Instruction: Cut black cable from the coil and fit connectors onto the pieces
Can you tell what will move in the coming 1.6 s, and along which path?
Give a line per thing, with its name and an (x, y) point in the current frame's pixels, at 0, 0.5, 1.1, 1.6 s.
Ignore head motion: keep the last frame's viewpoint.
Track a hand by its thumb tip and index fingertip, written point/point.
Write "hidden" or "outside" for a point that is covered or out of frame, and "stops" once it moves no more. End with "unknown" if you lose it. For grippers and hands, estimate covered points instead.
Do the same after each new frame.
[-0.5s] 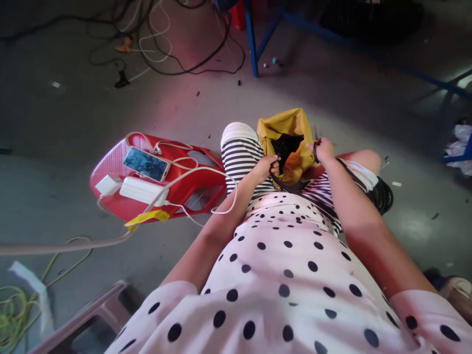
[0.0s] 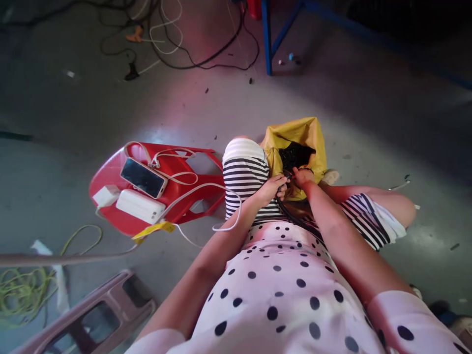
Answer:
scissors: (297, 172) (315, 167) (323, 176) (342, 177)
right hand: (293, 178)/(294, 173) (308, 164)/(318, 165) (316, 170)/(321, 170) (334, 174)/(341, 175)

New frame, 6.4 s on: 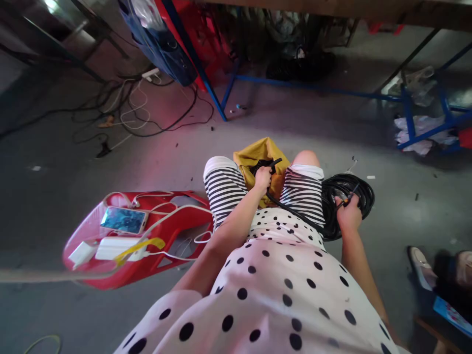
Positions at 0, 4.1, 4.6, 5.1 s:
scissors: (348, 199) (269, 184) (269, 183) (268, 187)
black cable strands: (274, 197) (262, 199) stops
left hand: (273, 168)/(272, 170) (259, 183)/(263, 182) (253, 180)/(254, 180) (258, 182)/(255, 181)
right hand: (335, 197)/(348, 196) (256, 187)/(268, 187) (257, 185)/(269, 187) (256, 190)/(266, 190)

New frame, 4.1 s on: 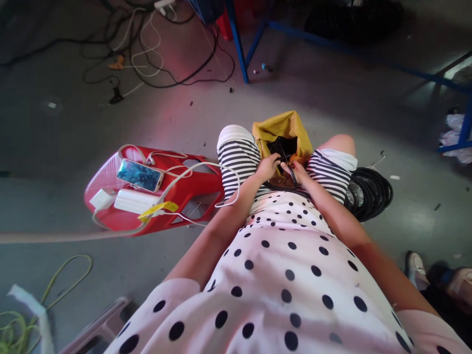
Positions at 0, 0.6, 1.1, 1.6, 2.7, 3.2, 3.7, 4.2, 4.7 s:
left hand: (278, 162)/(282, 162) (272, 157)/(274, 158) (277, 161)/(274, 159) (279, 162)/(276, 160) (283, 158)/(280, 157) (270, 159)/(271, 159) (280, 155)/(279, 156) stops

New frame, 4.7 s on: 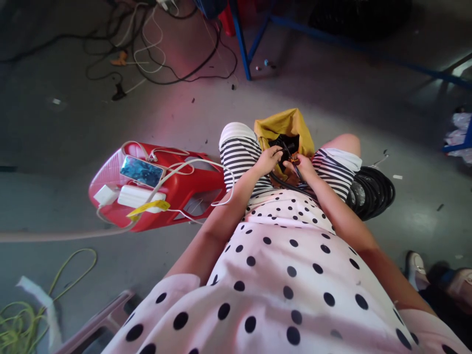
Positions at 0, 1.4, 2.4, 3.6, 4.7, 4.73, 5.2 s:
scissors: (292, 161) (291, 163) (293, 161) (293, 162) (292, 162) (292, 162) (300, 155)
left hand: (284, 155)/(284, 155) (279, 148)/(274, 152) (289, 152)/(280, 156) (282, 151)/(279, 154) (284, 154)/(282, 157) (284, 154)/(282, 157) (269, 147)/(271, 156)
right hand: (277, 163)/(291, 163) (275, 169)/(286, 164) (278, 163)/(290, 163) (277, 163)/(289, 165) (274, 162)/(291, 165) (274, 161)/(291, 165) (290, 147)/(296, 158)

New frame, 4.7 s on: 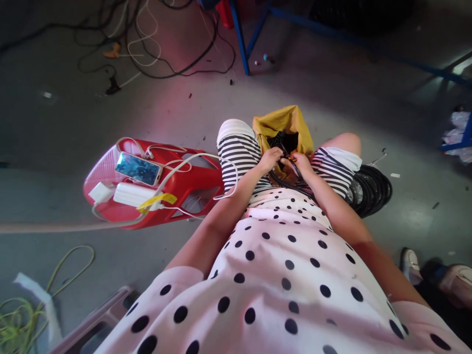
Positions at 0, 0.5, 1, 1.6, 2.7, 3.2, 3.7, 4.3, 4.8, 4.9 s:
scissors: (291, 160) (299, 154) (293, 162) stops
left hand: (283, 152)/(281, 156) (268, 145)/(270, 154) (279, 143)/(270, 150) (285, 149)/(278, 152) (283, 151)/(281, 152) (276, 151)/(276, 156) (282, 152)/(283, 157) (287, 153)/(282, 156) stops
right hand: (273, 160)/(290, 163) (289, 145)/(295, 157) (278, 167)/(291, 164) (276, 164)/(292, 164) (275, 160)/(292, 162) (279, 165)/(291, 162) (278, 167)/(289, 164) stops

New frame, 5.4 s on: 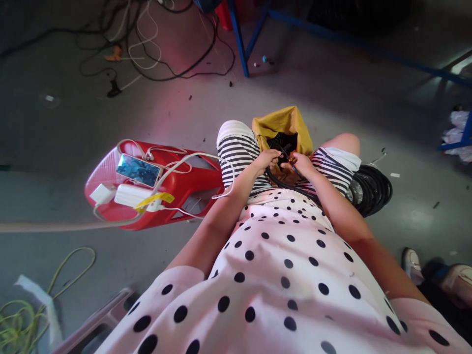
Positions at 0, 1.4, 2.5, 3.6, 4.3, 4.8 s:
scissors: (290, 160) (301, 153) (290, 160) (292, 160) (297, 153) (304, 156)
black cable strands: (277, 180) (279, 173) (278, 179) (277, 180) (284, 172) (289, 177)
left hand: (281, 153)/(282, 157) (266, 150)/(271, 150) (282, 147)/(275, 151) (287, 158)/(282, 158) (283, 150)/(282, 151) (282, 160)/(282, 161)
right hand: (275, 167)/(290, 164) (286, 147)/(296, 155) (276, 165)/(286, 163) (277, 167)/(290, 161) (284, 152)/(292, 154) (293, 150)/(299, 160)

